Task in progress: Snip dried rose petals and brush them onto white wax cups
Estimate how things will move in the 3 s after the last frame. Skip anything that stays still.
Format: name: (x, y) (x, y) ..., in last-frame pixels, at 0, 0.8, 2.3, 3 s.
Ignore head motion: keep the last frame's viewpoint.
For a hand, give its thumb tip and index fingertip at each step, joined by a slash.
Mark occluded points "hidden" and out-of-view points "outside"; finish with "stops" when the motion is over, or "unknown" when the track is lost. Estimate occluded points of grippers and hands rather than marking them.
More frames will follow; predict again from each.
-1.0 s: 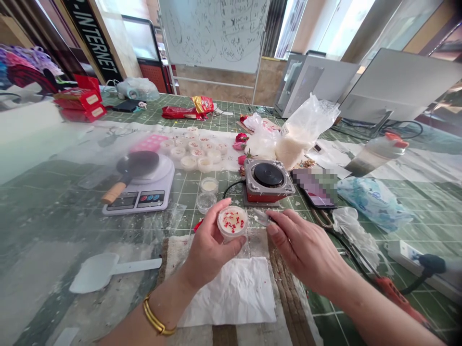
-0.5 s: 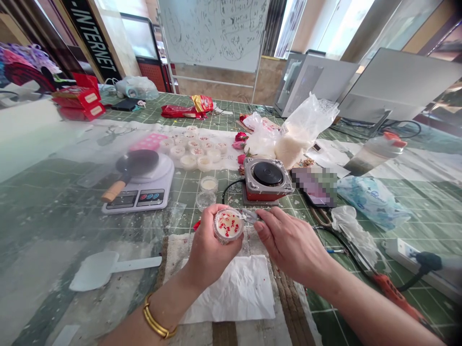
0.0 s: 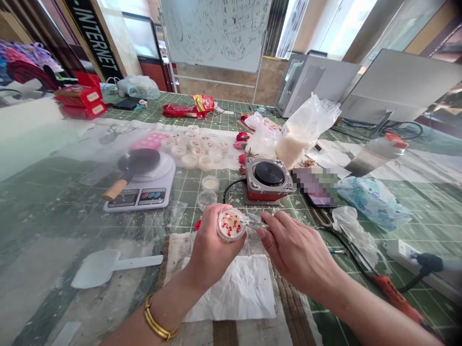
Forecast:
small metal thread snips: (256, 222) (256, 203) (260, 207) (251, 204)
left hand: (242, 230)/(232, 208) (248, 235)/(233, 203) (245, 243)/(235, 215) (239, 246)/(233, 211)
right hand: (261, 229)/(260, 220) (265, 211)/(259, 210) (266, 216)/(262, 212) (259, 216)/(252, 210)

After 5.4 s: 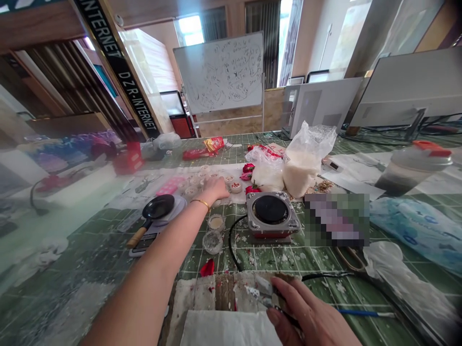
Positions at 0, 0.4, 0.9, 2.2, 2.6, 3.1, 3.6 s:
plain white wax cup: hidden (219, 190) (188, 254) hidden hidden (189, 254) (189, 254)
small metal thread snips: (269, 299) (275, 291) (267, 296) (263, 273) (317, 315) outside (355, 333)
left hand: (226, 188)/(223, 184) (221, 191)/(215, 175) (191, 258)/(191, 227) (204, 243)/(208, 243) (215, 237)/(209, 242) (198, 293)/(198, 295) unknown
right hand: (275, 309)/(266, 281) (278, 302)/(270, 280) (267, 300)/(265, 279) (258, 277)/(260, 263) (317, 330)/(313, 299) outside/(370, 332) (356, 315)/(343, 299)

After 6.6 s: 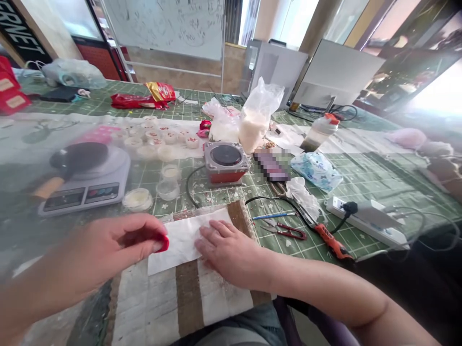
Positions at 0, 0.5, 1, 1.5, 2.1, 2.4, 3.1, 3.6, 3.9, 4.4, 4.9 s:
small metal thread snips: (285, 231) (285, 230) (282, 221) (211, 194) (214, 196) (212, 194) (218, 200) (212, 203) (210, 207) (205, 216) (210, 213)
red rose petal: hidden hidden (187, 226) (188, 217) (195, 218) (199, 215) (194, 216) (195, 216) (193, 218) (193, 231) (197, 221)
right hand: (204, 263)/(196, 246) (293, 231)/(289, 228) (294, 232)/(291, 232) (192, 209)/(194, 212) (199, 211)/(199, 216) (200, 214)/(200, 213) (205, 213)/(202, 218) (201, 218)/(203, 218) (201, 223)/(199, 222) (197, 232)/(191, 226) (201, 224)/(206, 227)

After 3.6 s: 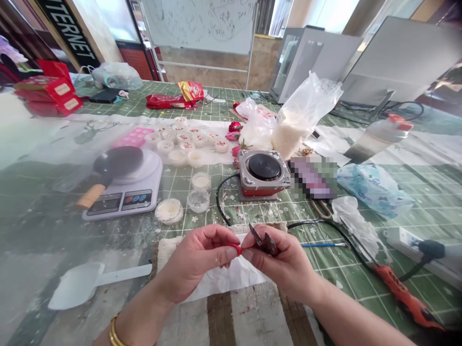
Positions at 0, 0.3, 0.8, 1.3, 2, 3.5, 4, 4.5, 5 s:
small metal thread snips: (264, 242) (265, 251) (259, 264) (260, 255) (260, 253) (257, 241) (262, 242) (262, 266) (254, 269)
red rose petal: (238, 250) (237, 256) (238, 274) (240, 257) (241, 273) (240, 266) (236, 262) (237, 271) (240, 267)
left hand: (239, 253)/(238, 243) (236, 255)/(235, 248) (242, 277)/(235, 251) (239, 260)/(237, 255) (238, 275)/(236, 267) (245, 281)/(247, 261) (240, 270)/(235, 260) (237, 270)/(238, 262) (240, 273)/(238, 267)
right hand: (245, 253)/(246, 253) (247, 262)/(246, 262) (244, 276)/(235, 266) (245, 261)/(250, 264) (246, 276)/(252, 273) (243, 271)/(246, 259) (259, 259)/(251, 247) (251, 283)/(259, 271) (243, 290)/(265, 283)

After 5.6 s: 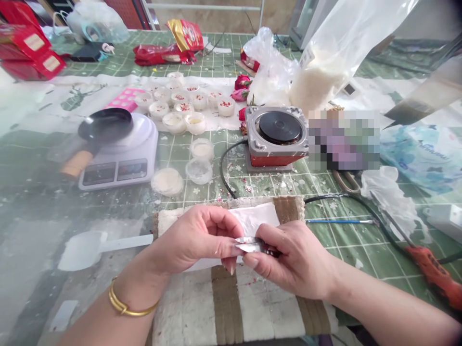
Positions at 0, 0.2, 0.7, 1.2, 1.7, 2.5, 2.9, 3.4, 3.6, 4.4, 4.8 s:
right hand: (246, 261)/(268, 257) (244, 265)/(270, 256) (244, 261)/(271, 256) (244, 265)/(271, 259) (243, 272)/(270, 258) (243, 266)/(268, 257) (243, 266)/(272, 259) (243, 266)/(273, 258) (244, 264)/(274, 258) (242, 267)/(273, 259) (243, 262)/(271, 260)

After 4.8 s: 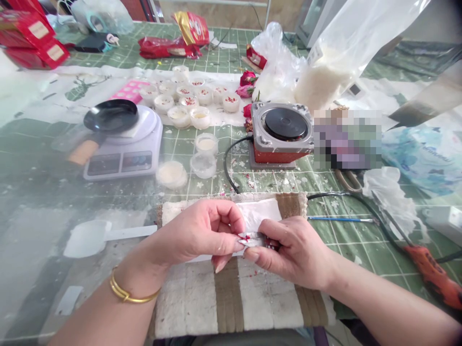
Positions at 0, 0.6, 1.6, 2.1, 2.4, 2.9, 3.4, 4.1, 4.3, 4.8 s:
left hand: (245, 248)/(240, 239) (246, 247)/(240, 238) (248, 244)/(246, 239) (246, 244)/(242, 234) (246, 243)/(244, 231) (245, 245)/(246, 242) (247, 248)/(246, 249) (246, 251)/(243, 251) (246, 250)/(243, 248) (244, 252)/(242, 244)

